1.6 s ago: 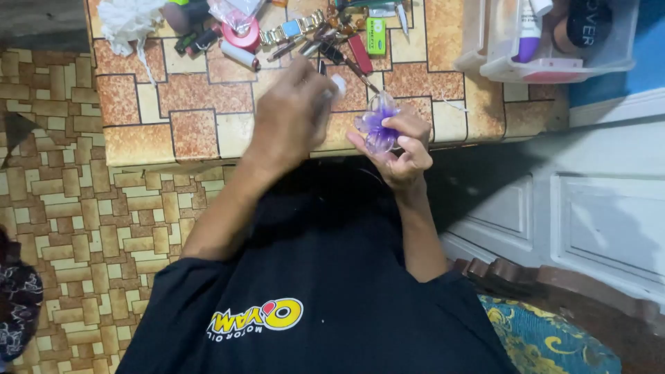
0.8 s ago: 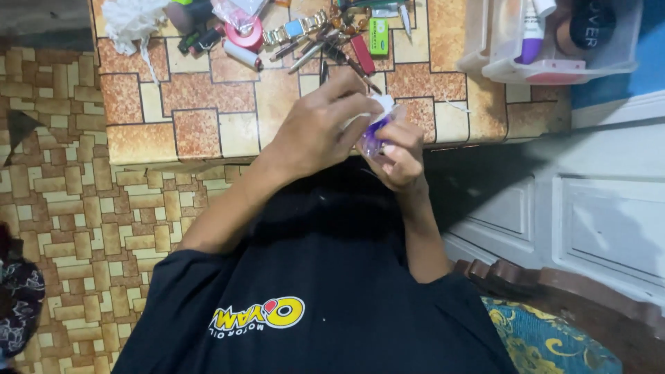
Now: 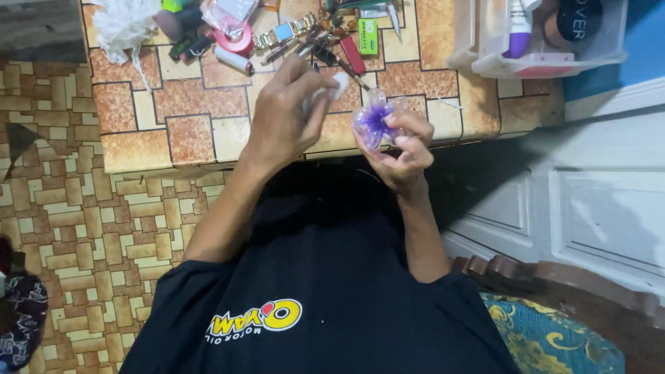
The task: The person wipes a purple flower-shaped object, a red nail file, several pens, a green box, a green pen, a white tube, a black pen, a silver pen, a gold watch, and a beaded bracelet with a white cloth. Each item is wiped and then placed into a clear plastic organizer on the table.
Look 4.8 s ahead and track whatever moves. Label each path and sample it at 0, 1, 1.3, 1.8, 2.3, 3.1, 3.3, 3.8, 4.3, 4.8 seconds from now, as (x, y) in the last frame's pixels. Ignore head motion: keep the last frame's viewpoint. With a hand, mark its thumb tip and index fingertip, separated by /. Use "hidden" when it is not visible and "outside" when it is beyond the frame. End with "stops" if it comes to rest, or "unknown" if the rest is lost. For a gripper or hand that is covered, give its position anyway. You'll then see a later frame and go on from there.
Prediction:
purple flower-shaped clip: (377, 119) (371, 122) (364, 123) (364, 114) (372, 106) (384, 92) (389, 94) (399, 101) (387, 115) (377, 113)
small white wiping cloth: (332, 88) (364, 103) (355, 100) (319, 96) (353, 107) (375, 102) (376, 111) (372, 116) (379, 107) (332, 88)
left hand: (327, 92)/(332, 86) (358, 117)/(367, 116) (347, 110)/(352, 112) (315, 107)/(319, 99) (349, 121)/(353, 113) (387, 121)/(391, 101) (374, 127)/(375, 121) (385, 117)/(394, 110) (372, 121)/(372, 117) (327, 100)/(331, 97)
right hand: (356, 127)/(400, 143) (400, 97)/(368, 98) (392, 102)/(364, 105) (384, 104)/(369, 98) (387, 101)/(375, 102) (405, 104)/(389, 99) (406, 110)/(395, 100) (401, 122)/(413, 110) (401, 110)/(387, 102) (402, 118)/(398, 107)

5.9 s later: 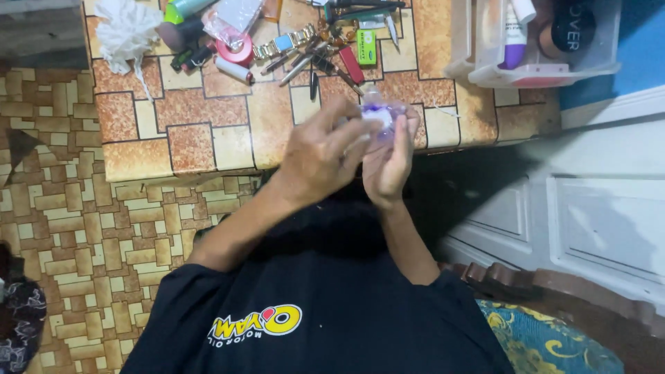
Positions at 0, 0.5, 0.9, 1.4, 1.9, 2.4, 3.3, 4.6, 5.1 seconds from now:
purple flower-shaped clip: (379, 111) (371, 125) (381, 128) (368, 138) (361, 158) (368, 138) (377, 134) (383, 125) (375, 136)
small white wiping cloth: (376, 119) (351, 87) (345, 105) (351, 116) (363, 135) (354, 107) (341, 110) (310, 106) (351, 118)
left hand: (367, 134)/(377, 125) (350, 93)/(353, 92) (345, 110)/(345, 106) (353, 110)/(361, 108) (365, 138)/(366, 138) (362, 108)/(357, 104) (333, 119)/(338, 116) (325, 104)/(330, 92) (359, 120)/(360, 121)
right hand: (405, 118)/(393, 105) (375, 123)/(391, 108) (357, 133)/(392, 140) (354, 143)/(371, 158) (342, 162)/(377, 168) (348, 152)/(388, 156) (355, 142)/(398, 158) (400, 128)/(390, 97) (372, 140)/(377, 110)

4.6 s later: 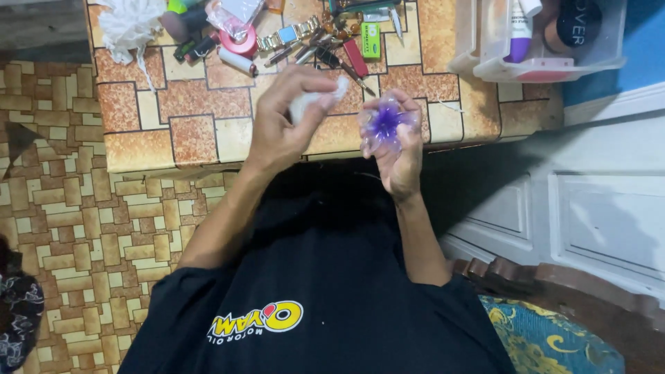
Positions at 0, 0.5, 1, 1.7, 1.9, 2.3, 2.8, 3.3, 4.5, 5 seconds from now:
purple flower-shaped clip: (387, 122) (379, 132) (369, 144) (390, 117) (385, 127) (385, 130) (385, 121) (388, 119) (368, 141) (375, 134)
small white wiping cloth: (315, 100) (356, 113) (358, 125) (370, 131) (335, 103) (353, 110) (329, 101) (358, 116) (350, 114) (357, 116)
left hand: (330, 98)/(336, 87) (364, 115)/(365, 116) (369, 122)/(366, 124) (381, 127)/(387, 125) (344, 96)/(346, 91) (366, 105)/(369, 104) (338, 97)/(345, 90) (374, 112)/(382, 106) (367, 122)/(366, 109) (369, 121)/(368, 107)
right hand: (404, 124)/(394, 93) (375, 135)/(381, 106) (406, 128)/(362, 119) (371, 116)/(405, 92) (394, 142)/(407, 106) (391, 136)/(414, 109) (383, 119)/(432, 94) (382, 120)/(432, 90) (357, 146)/(377, 118) (365, 139)/(377, 118)

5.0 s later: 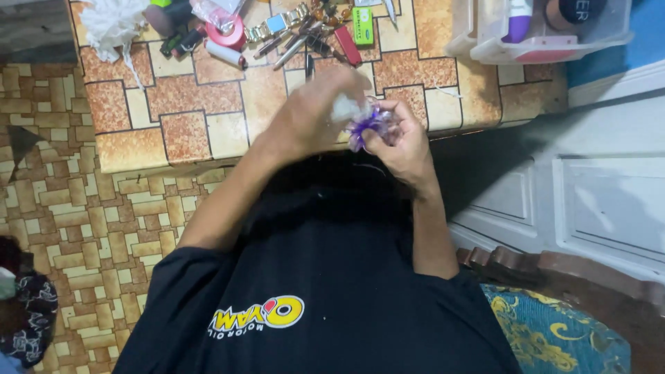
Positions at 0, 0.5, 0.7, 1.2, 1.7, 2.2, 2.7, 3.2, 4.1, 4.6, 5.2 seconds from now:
purple flower-shaped clip: (370, 126) (382, 113) (378, 115) (383, 117) (368, 133) (377, 142) (372, 132) (461, 92) (568, 1) (560, 8) (558, 11)
small white wiping cloth: (349, 108) (331, 90) (335, 90) (347, 122) (346, 108) (364, 137) (335, 82) (344, 109) (325, 82) (328, 88) (293, 114)
left hand: (362, 113)/(360, 99) (340, 86)/(344, 71) (344, 95)/(350, 66) (365, 120)/(373, 104) (356, 108)/(360, 96) (373, 136)/(381, 128) (346, 74)/(352, 64) (346, 103)/(363, 98) (344, 82)/(348, 73) (346, 86)/(351, 78) (313, 108)/(315, 103)
right hand: (359, 131)/(371, 109) (378, 125)/(393, 122) (376, 120)/(386, 125) (372, 120)/(380, 102) (357, 132)/(356, 116) (342, 152)/(371, 116) (352, 143)/(368, 114) (484, 89)/(482, 68) outside/(608, 0) (575, 4)/outside (578, 17)/(600, 5)

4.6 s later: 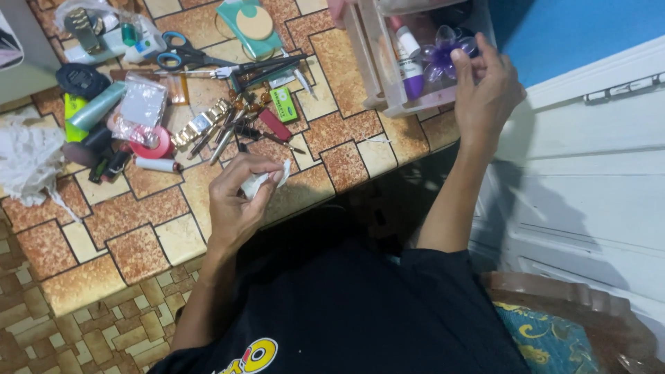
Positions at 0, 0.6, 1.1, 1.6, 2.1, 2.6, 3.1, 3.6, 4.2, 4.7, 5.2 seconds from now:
purple flower-shaped clip: (446, 56) (445, 60) (451, 56) (446, 59) (465, 55) (458, 58) (450, 61) (449, 55) stops
small white wiping cloth: (262, 182) (234, 218) (175, 258) (191, 263) (173, 251) (190, 234) (192, 241) (188, 242) (210, 207) (207, 169) (226, 170)
red nail file: (274, 125) (274, 125) (274, 125) (274, 125) (274, 125) (274, 125) (274, 125) (274, 125) (274, 125) (268, 122) (260, 142)
left hand: (278, 174)/(280, 168) (252, 207)/(252, 202) (191, 243)/(191, 237) (207, 246)/(208, 242) (188, 235)/(188, 231) (205, 218)/(205, 213) (207, 227)/(206, 221) (203, 229)/(204, 223) (198, 214)/(205, 184) (213, 179)/(191, 152) (232, 176)/(222, 158)
right hand: (457, 52)/(478, 37) (462, 62)/(476, 51) (463, 61)/(480, 41) (460, 61)/(475, 41) (489, 64)/(488, 49) (476, 69)/(478, 53) (460, 76)/(464, 58) (477, 59)/(485, 40) (302, 115)/(298, 107) (275, 130)/(275, 112) (268, 151)/(263, 137)

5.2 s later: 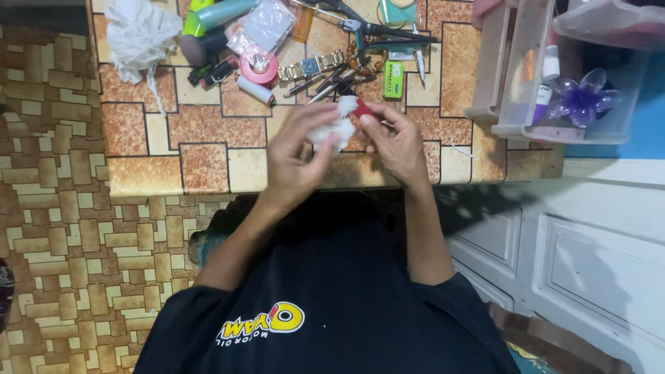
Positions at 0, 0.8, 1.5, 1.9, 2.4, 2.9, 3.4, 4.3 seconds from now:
small white wiping cloth: (336, 126) (340, 146) (351, 151) (356, 162) (329, 144) (355, 147) (375, 163) (378, 149)
red nail file: (363, 110) (351, 160) (350, 160) (338, 145) (364, 158) (354, 159) (364, 166) (369, 163)
left hand: (337, 133)/(339, 112) (332, 157)/(346, 151) (340, 165)/(351, 158) (348, 178)/(358, 175) (318, 152)/(332, 146) (339, 155)/(354, 152) (356, 171)/(375, 171) (353, 158)/(377, 156)
right hand: (365, 122)/(363, 106) (350, 174)/(345, 148) (357, 159)/(342, 147) (339, 171)/(344, 147) (364, 157)/(359, 144) (356, 168)/(359, 145) (365, 170)/(365, 147) (374, 166)/(385, 146)

